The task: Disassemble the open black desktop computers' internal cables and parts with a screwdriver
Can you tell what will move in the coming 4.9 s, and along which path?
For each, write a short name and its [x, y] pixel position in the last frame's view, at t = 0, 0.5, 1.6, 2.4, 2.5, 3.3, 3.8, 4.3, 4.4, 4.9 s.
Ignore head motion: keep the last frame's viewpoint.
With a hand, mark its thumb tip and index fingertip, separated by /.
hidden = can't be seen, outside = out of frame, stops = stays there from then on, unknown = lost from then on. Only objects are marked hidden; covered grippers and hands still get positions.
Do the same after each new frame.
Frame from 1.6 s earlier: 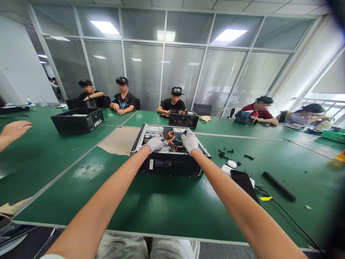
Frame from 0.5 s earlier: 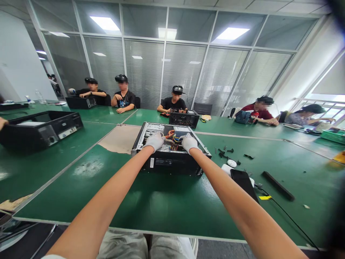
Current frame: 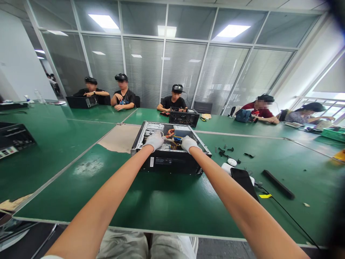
right hand: [182, 145]/[181, 141] [184, 133]/[182, 130] [180, 131]/[180, 132] [177, 135]/[178, 132] [178, 135]/[179, 132] [176, 144]/[175, 142] [174, 141]/[174, 137] [176, 138]/[176, 134] [174, 144]/[172, 139] [173, 141]/[172, 138]

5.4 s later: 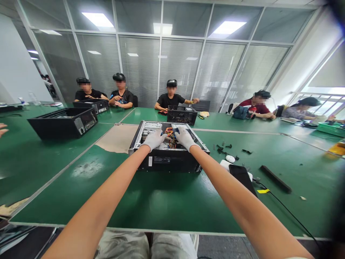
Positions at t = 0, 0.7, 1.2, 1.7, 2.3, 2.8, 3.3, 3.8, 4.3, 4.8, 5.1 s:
right hand: [176, 132]/[175, 130] [164, 145]/[164, 141] [164, 135]/[163, 134] [163, 136]/[161, 134] [165, 138]/[162, 137] [163, 138]/[163, 137] [163, 139]/[164, 139] [164, 137]/[166, 136] [165, 135]/[165, 136] [166, 142]/[162, 143] [164, 144]/[162, 144]

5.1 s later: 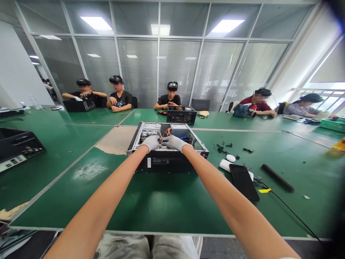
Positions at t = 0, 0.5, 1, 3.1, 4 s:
bundle of orange, yellow and black power cables: [167, 133] [167, 134] [167, 133] [167, 133] [165, 122]
right hand: [163, 144]/[161, 145] [162, 146]/[161, 145] [162, 146]/[161, 146] [164, 138]/[162, 137] [178, 134]/[175, 129]

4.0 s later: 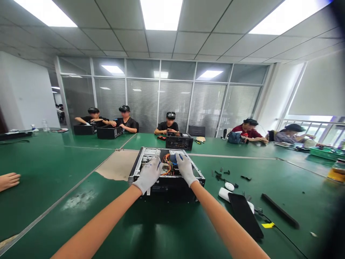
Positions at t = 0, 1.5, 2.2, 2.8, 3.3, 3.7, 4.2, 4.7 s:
open black desktop computer case: [167, 176] [162, 154] stops
left hand: [160, 168]/[161, 163] [157, 145]/[154, 148] [164, 177]/[162, 178] [163, 187]/[162, 187] stops
right hand: [176, 160]/[174, 156] [171, 150]/[172, 155] [165, 173]/[164, 173] [164, 183]/[163, 187] stops

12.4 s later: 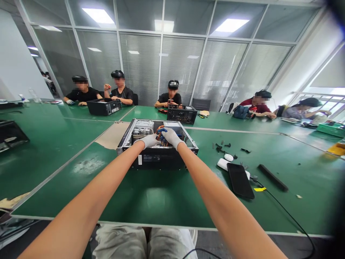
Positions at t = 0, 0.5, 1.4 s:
left hand: [161, 143]/[160, 141] [160, 139]/[156, 140] [156, 138]/[153, 128]

